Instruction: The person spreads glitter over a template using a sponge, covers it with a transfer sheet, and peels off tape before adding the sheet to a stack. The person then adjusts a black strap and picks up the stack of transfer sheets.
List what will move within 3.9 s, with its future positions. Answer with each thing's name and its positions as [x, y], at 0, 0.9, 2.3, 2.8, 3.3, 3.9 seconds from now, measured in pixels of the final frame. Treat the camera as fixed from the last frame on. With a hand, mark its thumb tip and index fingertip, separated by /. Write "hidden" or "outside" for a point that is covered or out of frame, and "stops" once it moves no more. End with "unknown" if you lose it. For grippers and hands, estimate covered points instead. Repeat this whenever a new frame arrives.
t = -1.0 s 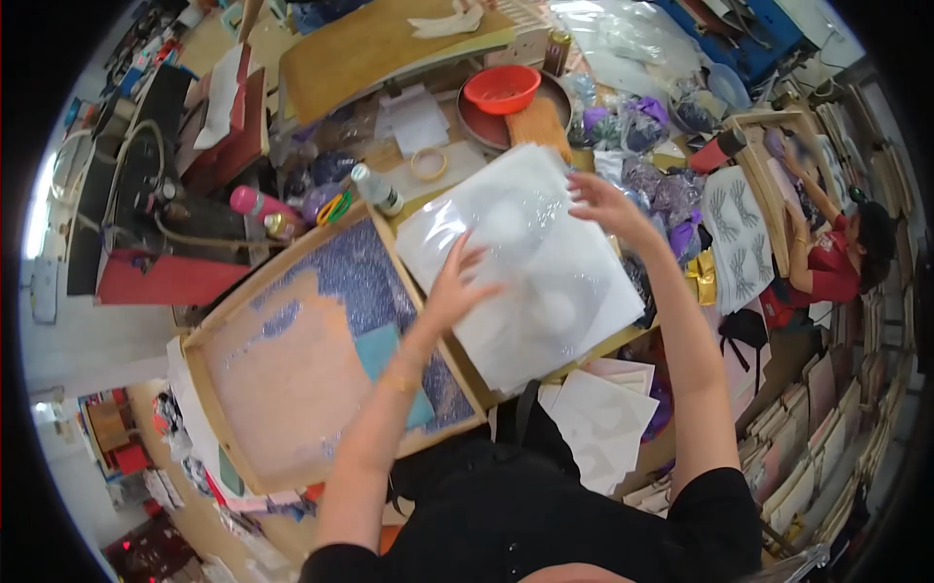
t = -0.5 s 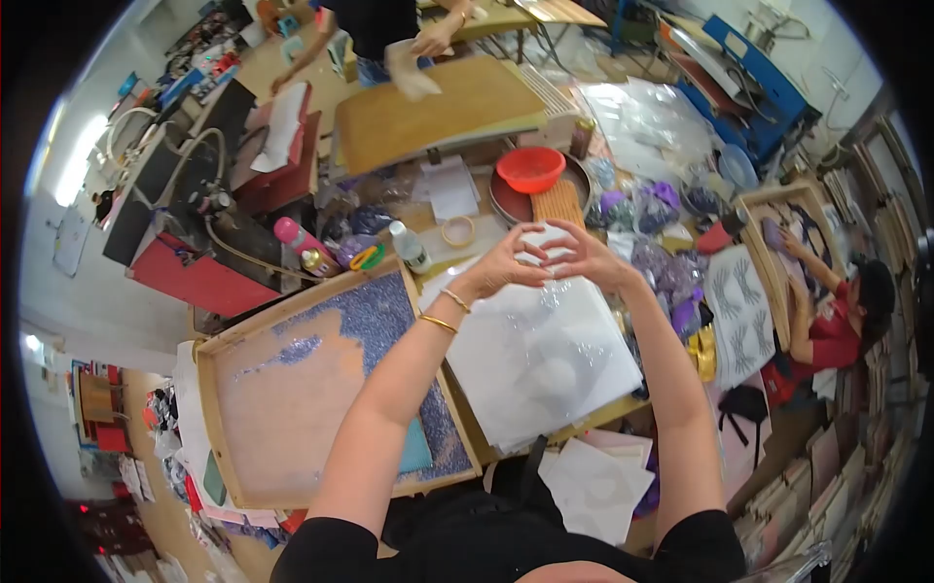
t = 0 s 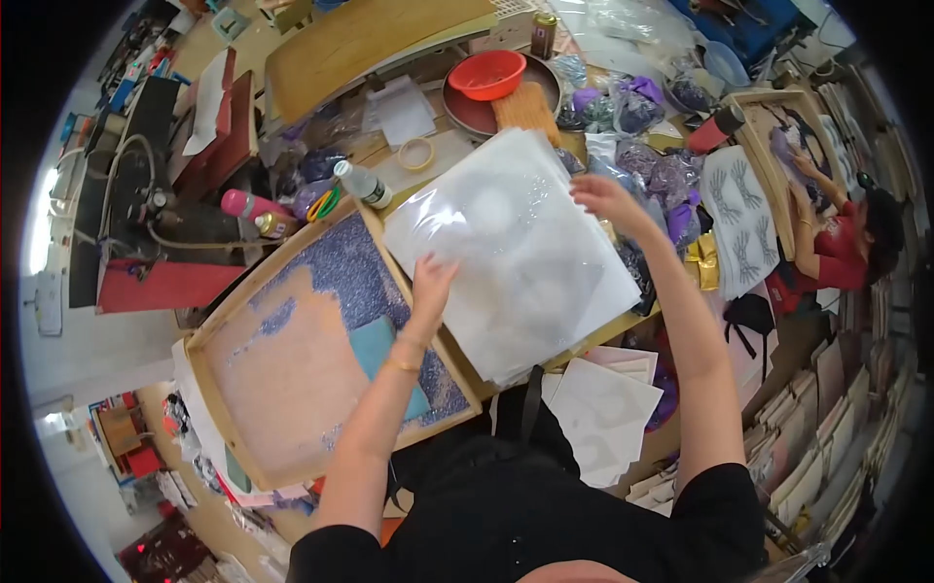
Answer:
left hand: [462, 264]/[437, 249] [429, 281]/[426, 283] [452, 149]/[454, 169] [451, 159]/[451, 178] [456, 164]/[460, 184] [464, 161]/[462, 188]
right hand: [574, 195]/[569, 180] [578, 195]/[583, 191] [600, 339]/[582, 333] [598, 333]/[571, 325] [587, 333]/[561, 326] [591, 336]/[569, 327]

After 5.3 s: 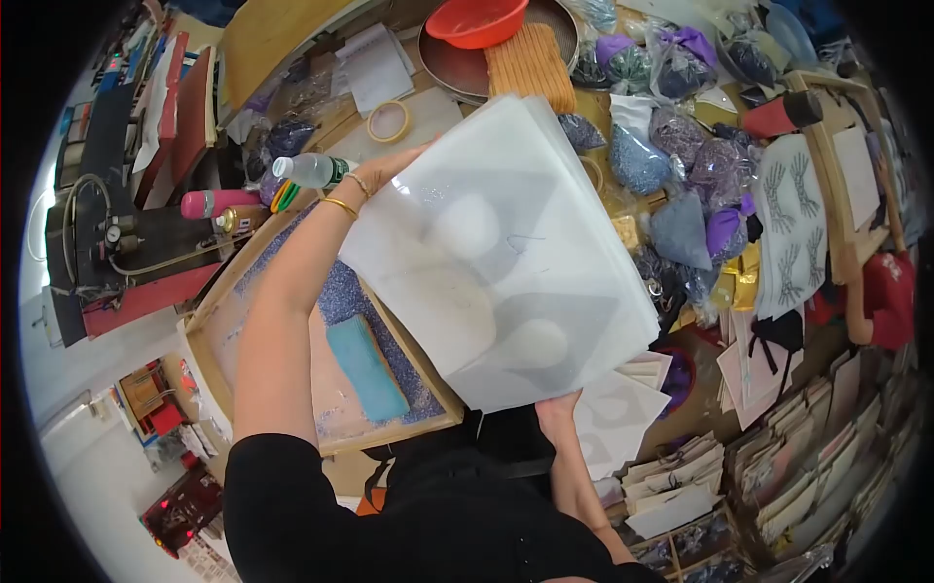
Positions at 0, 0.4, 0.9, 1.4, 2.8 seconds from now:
stack of glossy white transfer sheets: [504, 255] [507, 271] [484, 284] [442, 363] [352, 562]
left hand: [442, 135]/[456, 153] [438, 144]/[459, 161] [366, 166]/[407, 167] [257, 335]/[314, 305] outside
right hand: [576, 356]/[563, 342] [592, 361]/[573, 343] [630, 372]/[603, 352] [596, 325]/[567, 306] [289, 513]/[300, 505]

